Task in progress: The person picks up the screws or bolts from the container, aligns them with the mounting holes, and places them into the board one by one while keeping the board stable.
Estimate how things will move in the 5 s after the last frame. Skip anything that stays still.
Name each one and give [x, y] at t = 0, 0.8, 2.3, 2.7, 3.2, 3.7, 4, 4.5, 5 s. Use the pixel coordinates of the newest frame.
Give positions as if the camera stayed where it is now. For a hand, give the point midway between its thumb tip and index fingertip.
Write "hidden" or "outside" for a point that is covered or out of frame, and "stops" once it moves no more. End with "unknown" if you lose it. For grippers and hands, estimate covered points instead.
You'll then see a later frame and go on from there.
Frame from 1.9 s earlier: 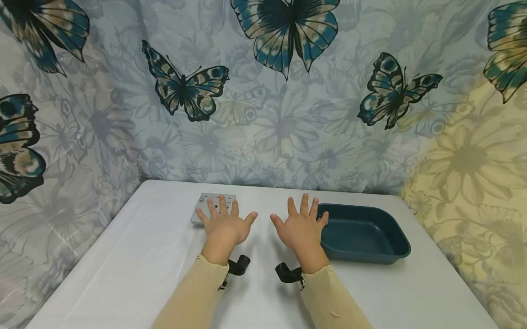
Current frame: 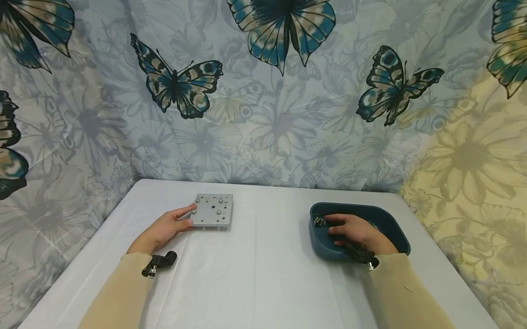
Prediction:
large silver bolt: [322, 223] [322, 223] [324, 226] [334, 224] [337, 212] [320, 194] [304, 187] [271, 184] [226, 191]
right hand: [334, 226] [332, 229] [333, 230] [341, 222] [344, 208] [328, 188] [312, 183] [279, 179] [234, 186]

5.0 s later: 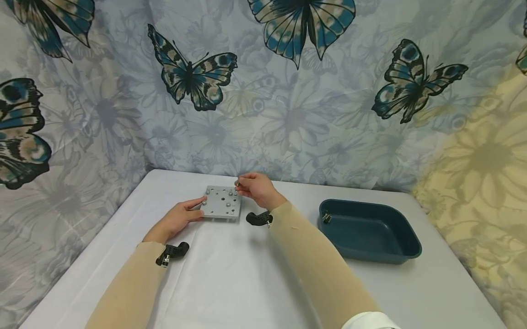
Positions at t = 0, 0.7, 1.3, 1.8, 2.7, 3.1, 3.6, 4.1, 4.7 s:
large silver bolt: [237, 185] [224, 196] stops
right hand: [245, 180] [229, 191] [228, 193] [229, 193] [360, 177] [347, 200] [339, 220] [337, 224] [337, 227]

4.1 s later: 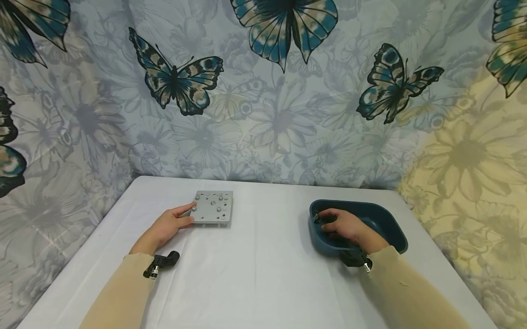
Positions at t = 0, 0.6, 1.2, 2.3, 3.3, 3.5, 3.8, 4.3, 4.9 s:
silver bolt: [318, 218] [318, 219] [319, 221] [331, 214] [291, 184] [270, 188] [241, 198] [219, 210] [217, 214]
right hand: [327, 224] [326, 227] [326, 228] [336, 214] [299, 180] [277, 185] [248, 197] [225, 208] [222, 212]

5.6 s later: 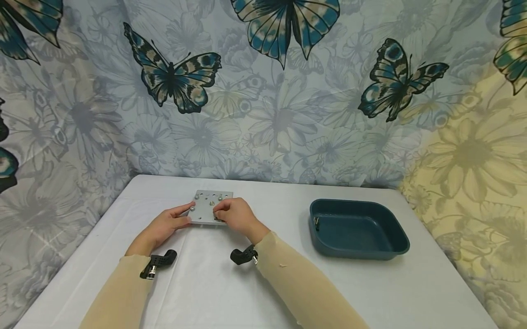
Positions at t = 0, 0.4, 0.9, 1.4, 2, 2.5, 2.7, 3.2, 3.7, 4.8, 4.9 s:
black bolt: [317, 223] [317, 223] [317, 223] [317, 223] [317, 223] [317, 223] [317, 223] [317, 223] [319, 224] [339, 200] [338, 198]
right hand: [220, 214] [221, 216] [246, 194] [325, 182] [340, 207] [328, 226] [327, 228] [327, 231] [329, 232] [347, 197] [346, 194]

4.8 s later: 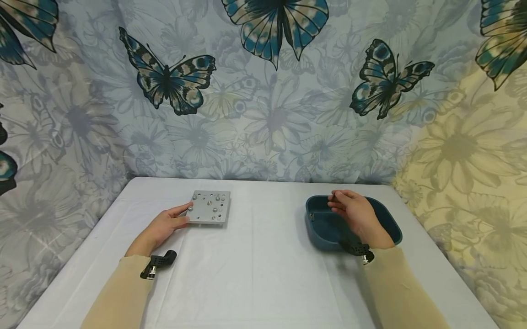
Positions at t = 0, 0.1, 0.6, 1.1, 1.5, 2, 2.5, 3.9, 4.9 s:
black bolt: [333, 196] [332, 193] [285, 187] [220, 200] [202, 208] [198, 214] stops
right hand: [341, 192] [340, 190] [293, 182] [227, 197] [209, 204] [204, 210] [204, 210] [234, 181] [330, 208]

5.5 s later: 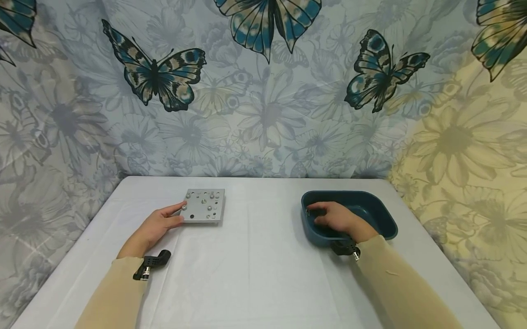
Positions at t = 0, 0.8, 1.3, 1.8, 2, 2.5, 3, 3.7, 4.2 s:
slim silver screw: [308, 213] [309, 214] [309, 214] [310, 214] [312, 209] [323, 195] [303, 182] [244, 192] [217, 202]
right hand: [319, 215] [319, 217] [318, 220] [320, 216] [322, 211] [327, 195] [309, 179] [250, 189] [224, 202]

